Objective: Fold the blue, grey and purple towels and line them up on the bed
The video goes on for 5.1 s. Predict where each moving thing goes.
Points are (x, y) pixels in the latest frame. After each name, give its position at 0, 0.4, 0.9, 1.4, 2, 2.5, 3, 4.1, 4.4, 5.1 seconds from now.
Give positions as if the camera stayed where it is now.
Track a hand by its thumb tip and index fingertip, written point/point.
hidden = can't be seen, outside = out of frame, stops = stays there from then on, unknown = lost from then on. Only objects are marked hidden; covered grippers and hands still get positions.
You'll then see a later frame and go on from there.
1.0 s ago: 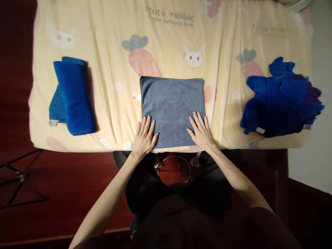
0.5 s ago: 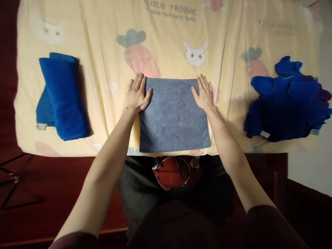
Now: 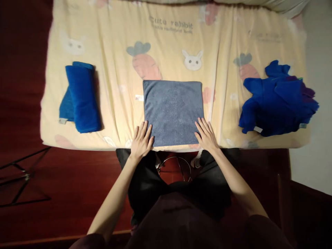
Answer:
grey towel: (174, 113) (175, 118) (177, 120) (176, 118) (175, 120) (175, 120) (174, 120) (174, 118) (174, 117) (175, 121)
left hand: (155, 138)/(154, 125) (146, 153)/(146, 143) (147, 151)/(148, 142) (146, 148)/(150, 140) (144, 144)/(145, 140) (144, 137)/(144, 134) (144, 137)/(144, 136) (154, 143)/(158, 135) (151, 141)/(158, 134) (146, 141)/(147, 138)
right hand: (195, 134)/(193, 122) (208, 149)/(208, 140) (207, 145)/(206, 138) (204, 144)/(203, 136) (205, 145)/(203, 141) (204, 137)/(204, 136) (203, 135)/(202, 133) (194, 142)/(191, 133) (198, 139)/(190, 132) (201, 139)/(200, 136)

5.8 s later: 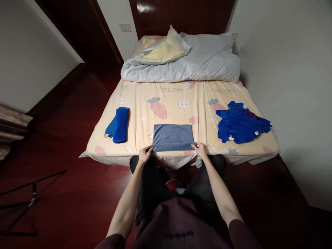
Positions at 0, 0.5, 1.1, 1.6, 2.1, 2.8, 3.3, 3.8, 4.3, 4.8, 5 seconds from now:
left hand: (153, 148)/(153, 151) (153, 147)/(153, 148) (152, 149)/(153, 145) (152, 148)/(154, 144) (156, 155)/(163, 147) (160, 151)/(164, 146) (155, 148)/(158, 143) (156, 145)/(156, 142) (153, 142)/(153, 142) stops
right hand: (192, 144)/(197, 149) (191, 145)/(197, 150) (192, 146)/(196, 150) (192, 146)/(195, 144) (193, 151)/(188, 147) (188, 148)/(183, 143) (192, 149)/(186, 142) (191, 145)/(190, 139) (190, 141)/(192, 144) (190, 140)/(192, 144) (191, 141)/(192, 141)

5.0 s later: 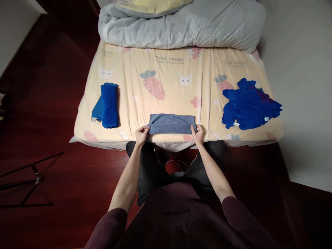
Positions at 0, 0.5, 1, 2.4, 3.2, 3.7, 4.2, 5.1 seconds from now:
left hand: (150, 126)/(149, 129) (150, 128)/(149, 125) (149, 131)/(148, 130) (157, 134)/(164, 128) (152, 126)/(150, 122) (150, 122)/(149, 121) (150, 124)/(149, 122) (158, 126)/(159, 119)
right hand: (192, 126)/(193, 126) (193, 126)/(195, 126) (192, 129)/(194, 130) (186, 136)/(181, 128) (187, 129)/(188, 122) (190, 126)/(193, 119) (189, 128)/(191, 123) (178, 129)/(177, 121)

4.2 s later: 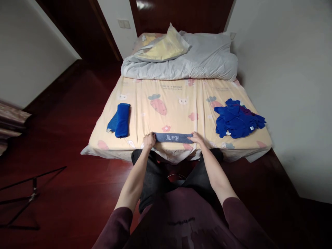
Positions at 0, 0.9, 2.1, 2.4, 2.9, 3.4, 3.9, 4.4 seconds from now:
grey towel: (173, 138) (170, 138) (171, 136) (163, 130) (138, 115) (133, 118) stops
left hand: (154, 135)/(154, 133) (161, 136)/(162, 130) (162, 131)/(161, 133) (157, 124)/(154, 125) (135, 113)/(130, 107) (132, 119)/(125, 109) (133, 119)/(126, 110) (132, 121)/(118, 107)
right hand: (188, 138)/(189, 134) (178, 138)/(177, 132) (176, 141)/(176, 135) unknown

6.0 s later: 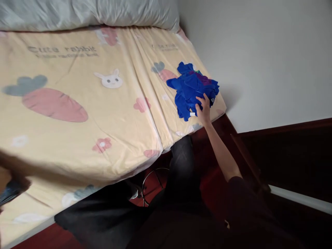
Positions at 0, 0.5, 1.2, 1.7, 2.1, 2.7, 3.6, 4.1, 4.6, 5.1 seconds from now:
long blue towel: (193, 93) (194, 95) (180, 137) (143, 147) (73, 175) (61, 185) outside outside (99, 175) (17, 110)
crumpled blue towel: hidden hidden (212, 114) (196, 110) (233, 84) (200, 111) stops
right hand: (198, 103)/(196, 98) (197, 93)/(194, 90) (174, 166)/(167, 165) (199, 126)/(195, 117) (206, 100)/(205, 93) (114, 167)/(108, 161) (78, 228)/(48, 241) (174, 130)/(163, 132) (181, 108)/(183, 107) (196, 73)/(195, 74)

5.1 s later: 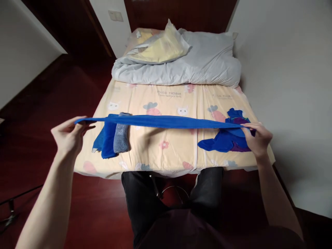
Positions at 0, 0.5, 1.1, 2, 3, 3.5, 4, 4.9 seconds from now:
grey towel: (122, 134) (122, 134) (122, 134) (119, 127) stops
long blue towel: (165, 122) (172, 146) (174, 148) (172, 148) stops
crumpled blue towel: (222, 141) (222, 141) (238, 129) stops
left hand: (87, 120)/(86, 118) (124, 162)/(126, 161) (145, 153)/(148, 144) (129, 137)/(131, 131) (134, 128)/(133, 128) (140, 132)/(138, 126) (141, 129)/(141, 125) (141, 129)/(140, 124)
right hand: (242, 127)/(241, 127) (222, 162)/(216, 162) (230, 137)/(226, 136) (213, 131)/(212, 131) (210, 128)/(212, 129) (214, 128)/(215, 122) (208, 127)/(208, 127) (209, 123)/(209, 119)

